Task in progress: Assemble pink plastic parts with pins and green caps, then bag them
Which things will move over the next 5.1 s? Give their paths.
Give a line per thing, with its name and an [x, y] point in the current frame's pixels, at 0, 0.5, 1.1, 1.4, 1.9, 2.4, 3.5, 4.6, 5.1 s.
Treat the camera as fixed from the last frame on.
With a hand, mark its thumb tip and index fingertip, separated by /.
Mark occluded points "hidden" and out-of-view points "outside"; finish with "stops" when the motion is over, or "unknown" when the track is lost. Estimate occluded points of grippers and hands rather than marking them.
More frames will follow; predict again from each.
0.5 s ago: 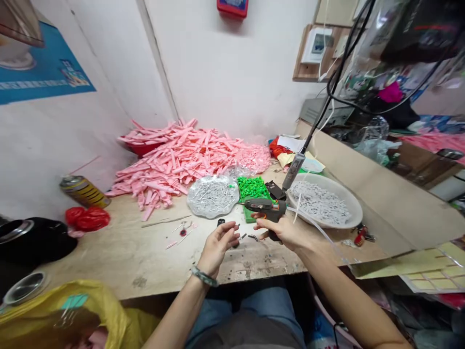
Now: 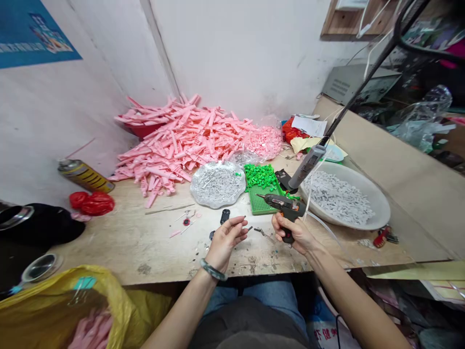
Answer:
black hot glue gun: [286, 208] [289, 214] [290, 219] [321, 229] outside outside [326, 242] hidden hidden
pale yellow backing sheet: hidden hidden hidden hidden [419, 265] hidden [309, 262] [298, 243] [298, 243]
left hand: [243, 223]/[244, 219] [225, 219]/[223, 214] [235, 231]/[238, 223] [244, 233]/[247, 225] [347, 283]/[346, 281] unknown
right hand: [278, 219]/[280, 225] [279, 224]/[279, 230] [278, 225]/[286, 233] [312, 236]/[319, 246] [455, 261]/[445, 260] [458, 267]/[437, 266] [319, 245]/[324, 245] unknown

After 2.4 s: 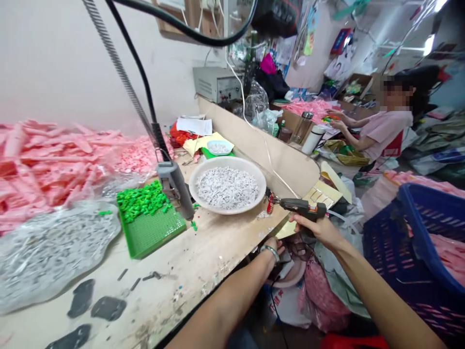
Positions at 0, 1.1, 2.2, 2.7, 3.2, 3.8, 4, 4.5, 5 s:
black hot glue gun: [304, 209] [224, 251] hidden hidden [223, 249] [230, 252] stops
pale yellow backing sheet: hidden [205, 294] [180, 287] [180, 287] [180, 287] [194, 288] [192, 290] [188, 292] [188, 292]
right hand: [296, 218]/[292, 221] [215, 262]/[227, 253] unknown

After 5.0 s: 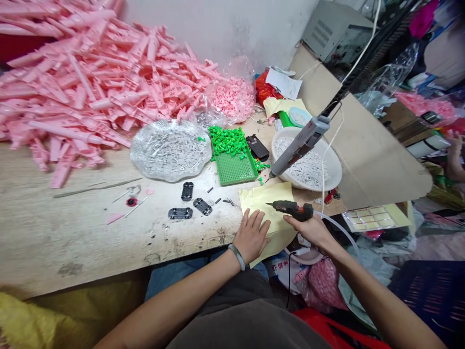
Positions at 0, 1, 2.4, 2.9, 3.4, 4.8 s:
black hot glue gun: [293, 209] [291, 211] [301, 202] hidden hidden [292, 209]
pale yellow backing sheet: [267, 220] [267, 220] [268, 215] [279, 216] [279, 216] [268, 220]

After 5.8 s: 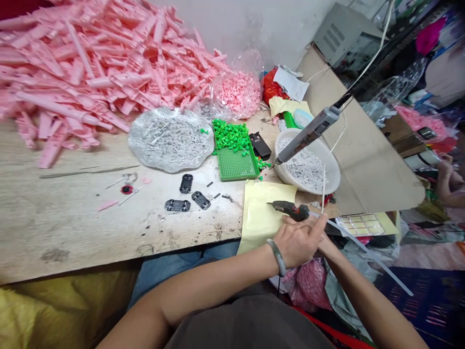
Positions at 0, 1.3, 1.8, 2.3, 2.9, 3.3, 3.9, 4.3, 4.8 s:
black hot glue gun: hidden hidden hidden hidden [293, 207] [305, 198] [292, 205] stops
left hand: [319, 240]/[323, 216] [321, 229]/[323, 227] [318, 230]/[321, 227] [299, 228]/[296, 222] [266, 225]/[264, 209] stops

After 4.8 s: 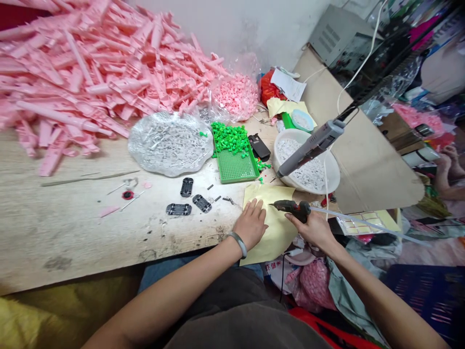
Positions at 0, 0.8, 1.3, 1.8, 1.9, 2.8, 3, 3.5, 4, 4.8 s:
black hot glue gun: [293, 208] [294, 207] [297, 209] [295, 207] [295, 207] [296, 209] [297, 209] [295, 210] [300, 206] [300, 202]
pale yellow backing sheet: [269, 223] [270, 222] [270, 222] [270, 221] [270, 221] [270, 223] [270, 224] [269, 223] [269, 210] [266, 220]
right hand: [287, 214]/[297, 217] [289, 214]/[299, 218] [291, 214]/[301, 221] [290, 213]/[298, 215] [290, 214]/[297, 215] [290, 215]/[300, 219] [292, 214]/[301, 216] [290, 217]/[301, 218] [297, 218]/[294, 218] [299, 215]/[291, 211]

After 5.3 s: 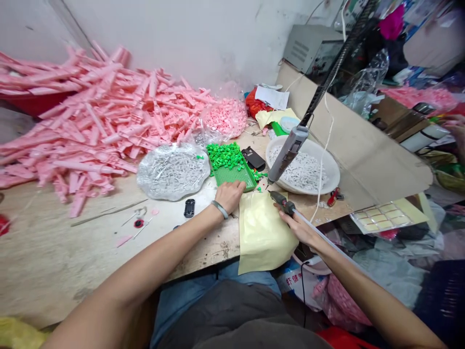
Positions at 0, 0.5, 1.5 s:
black hot glue gun: [283, 204] [276, 196] [288, 213]
left hand: [242, 191]/[243, 190] [241, 198]/[241, 199] [263, 235]/[259, 219]
right hand: [281, 213]/[275, 205] [274, 203]/[270, 198] [282, 219]/[287, 218]

